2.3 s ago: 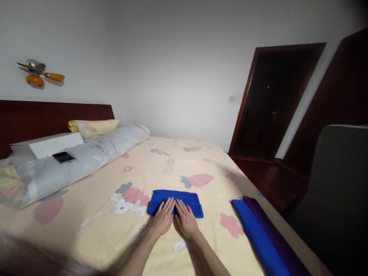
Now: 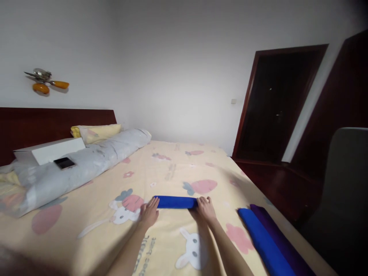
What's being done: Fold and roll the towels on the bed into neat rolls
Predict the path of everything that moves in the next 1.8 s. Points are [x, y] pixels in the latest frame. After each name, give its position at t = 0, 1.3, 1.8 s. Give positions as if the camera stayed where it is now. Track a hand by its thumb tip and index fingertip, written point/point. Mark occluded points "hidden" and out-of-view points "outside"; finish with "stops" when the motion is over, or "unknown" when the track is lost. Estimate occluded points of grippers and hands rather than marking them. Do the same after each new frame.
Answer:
royal blue towel: [176, 202] [276, 202] [284, 249]
left hand: [155, 212]/[160, 199] outside outside
right hand: [199, 204]/[195, 202] [293, 222]/[282, 214] outside

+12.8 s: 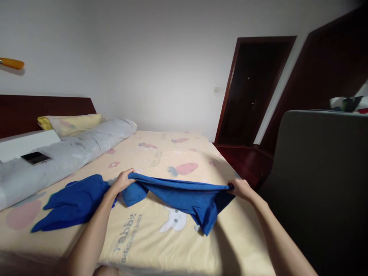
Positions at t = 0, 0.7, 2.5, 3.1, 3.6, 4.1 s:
blue towel with white tag: [183, 197] [184, 171] [180, 223] stops
left hand: [136, 179]/[135, 177] [127, 170]/[130, 168] [130, 189]/[131, 188] [128, 189]/[129, 185] [171, 199]/[172, 189] [142, 195]/[143, 187]
right hand: [229, 189]/[229, 189] [240, 172]/[237, 166] unknown

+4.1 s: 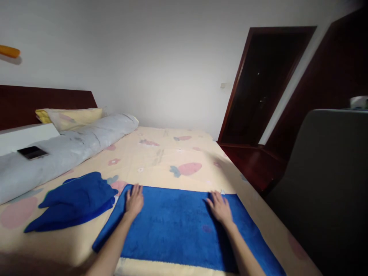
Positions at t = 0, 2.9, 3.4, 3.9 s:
blue towel with white tag: [181, 225] [179, 225] [181, 221] [182, 217]
left hand: [142, 196]/[143, 187] [181, 189]/[180, 189] unknown

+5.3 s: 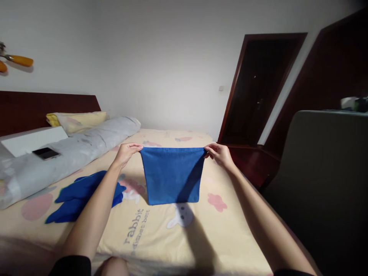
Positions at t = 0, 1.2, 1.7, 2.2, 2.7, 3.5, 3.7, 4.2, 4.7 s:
blue towel with white tag: [173, 175] [173, 168] [174, 168] [175, 204] [175, 211] stops
left hand: [144, 148]/[142, 147] [149, 140]/[146, 142] [148, 170]/[146, 169] [142, 229]/[145, 229] [156, 229]/[161, 227] [167, 213]/[168, 199] [170, 202]/[168, 192] [157, 208]/[158, 198] [169, 191]/[169, 183]
right hand: [204, 146]/[204, 150] [196, 138]/[200, 141] [202, 168]/[202, 169] [207, 235]/[205, 236] [194, 228]/[189, 222] [180, 213]/[180, 199] [174, 204]/[175, 194] [190, 210]/[194, 198] [174, 192]/[173, 185]

